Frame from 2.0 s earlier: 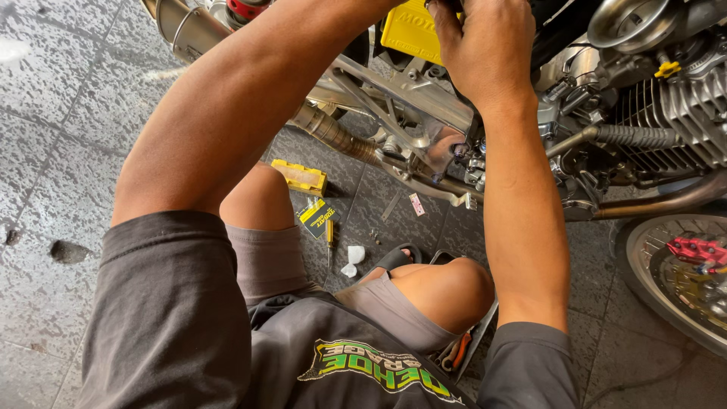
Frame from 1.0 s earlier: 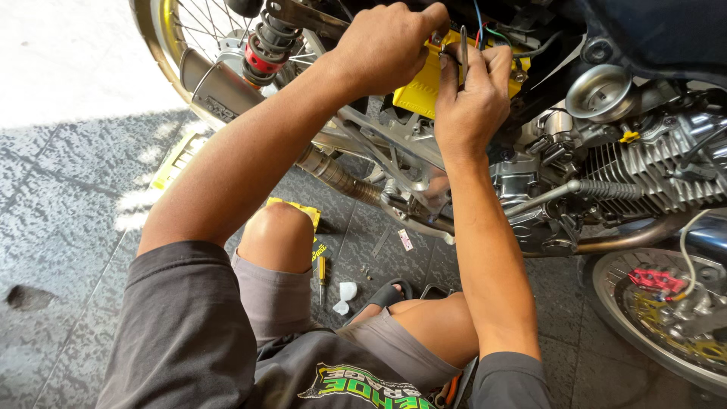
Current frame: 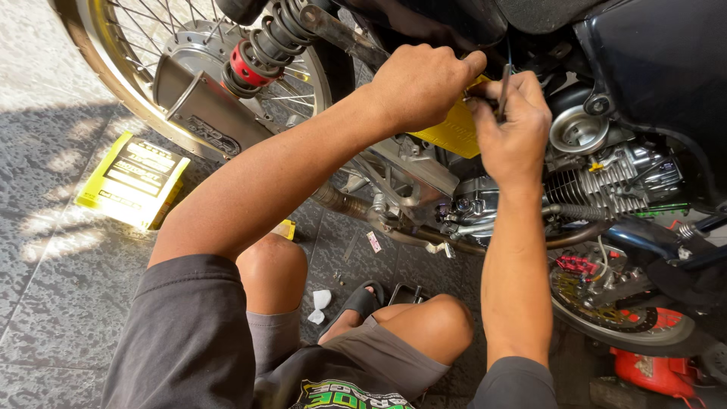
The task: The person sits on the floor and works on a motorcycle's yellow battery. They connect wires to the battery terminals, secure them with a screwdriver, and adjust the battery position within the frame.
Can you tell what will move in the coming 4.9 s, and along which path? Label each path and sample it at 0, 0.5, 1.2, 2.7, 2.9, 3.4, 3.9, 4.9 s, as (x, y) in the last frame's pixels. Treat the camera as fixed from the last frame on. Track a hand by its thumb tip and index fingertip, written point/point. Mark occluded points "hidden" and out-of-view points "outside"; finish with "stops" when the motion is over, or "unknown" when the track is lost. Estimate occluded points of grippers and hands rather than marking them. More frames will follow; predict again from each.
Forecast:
screwdriver with red and black handle: (502, 102) (502, 92) (502, 104) (456, 174) (462, 166) (450, 162) (440, 170) (432, 180)
red, blue and black battery wires: hidden hidden (493, 75) (480, 84) (480, 84) (474, 84) (457, 92) hidden
left hand: (450, 91)/(464, 67) (457, 90)/(463, 69) (450, 95)/(454, 74) (436, 89)/(445, 76) (433, 89)/(444, 75) (423, 91)/(440, 74) (412, 96)/(431, 70) (412, 96)/(422, 83)
right hand: (476, 95)/(481, 82) (471, 89)/(486, 84) (462, 104)/(495, 95) (441, 207)/(474, 173) (454, 205)/(468, 165) (438, 202)/(480, 175) (420, 208)/(462, 200) (412, 207)/(448, 195)

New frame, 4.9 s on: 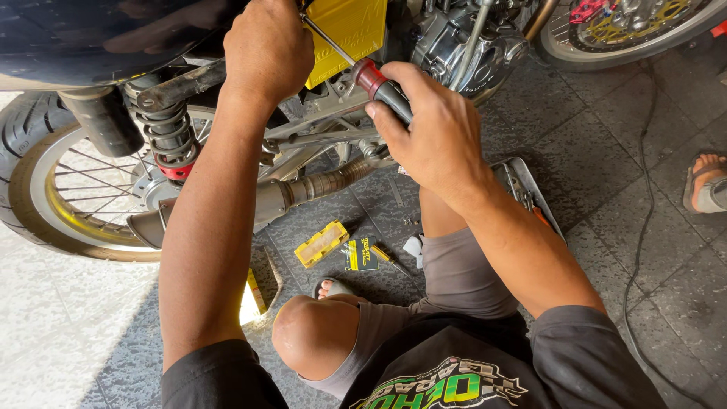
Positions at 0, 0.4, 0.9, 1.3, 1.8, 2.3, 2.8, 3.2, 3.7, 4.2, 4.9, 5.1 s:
screwdriver with red and black handle: (363, 72) (360, 74) (366, 72) (365, 80) (368, 75) (371, 78) (374, 76) outside outside outside outside outside
left hand: (294, 31)/(290, 13) (297, 32)/(296, 30) (301, 27)/(296, 29) (302, 28)/(293, 27) (302, 28)/(292, 23) (304, 26)/outside (308, 18)/outside (321, 11)/outside (320, 2)/outside outside outside outside
right hand: (374, 108)/(386, 68) (372, 116)/(370, 80) (384, 110)/(404, 75) (372, 118)/(400, 86) (385, 114)/(407, 82) (385, 100)/(393, 98) (409, 88)/(379, 89) (379, 31)/(390, 24) outside outside outside outside

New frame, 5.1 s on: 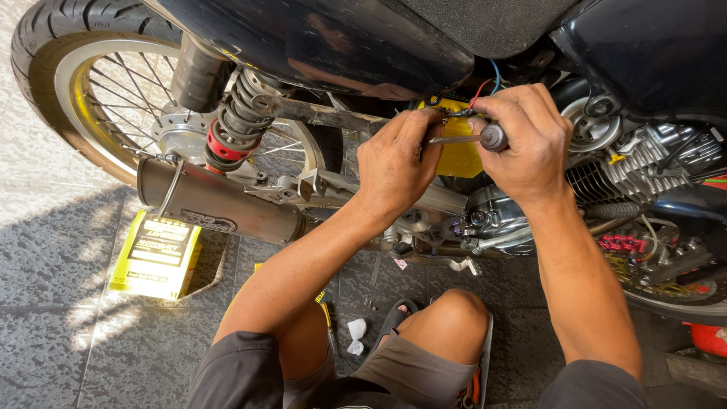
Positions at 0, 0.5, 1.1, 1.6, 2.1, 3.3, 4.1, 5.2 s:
screwdriver with red and black handle: (477, 137) (472, 125) (480, 151) (546, 298) (446, 253) (426, 228) (423, 224) outside
red, blue and black battery wires: (471, 105) (463, 103) (467, 102) (545, 39) (545, 39) hidden hidden hidden
left hand: (438, 133)/(436, 113) (436, 131)/(436, 111) (422, 146)/(441, 111) (450, 173)/(436, 131) (445, 182)/(438, 203) (400, 159)/(419, 120) (382, 154)/(406, 122) (476, 225)/(507, 153)
right hand: (471, 115)/(479, 110) (468, 114)/(475, 107) (465, 137)/(486, 128) (540, 306)/(513, 289) (438, 298)/(464, 253) (416, 270)/(443, 234) (453, 278)/(424, 264) outside

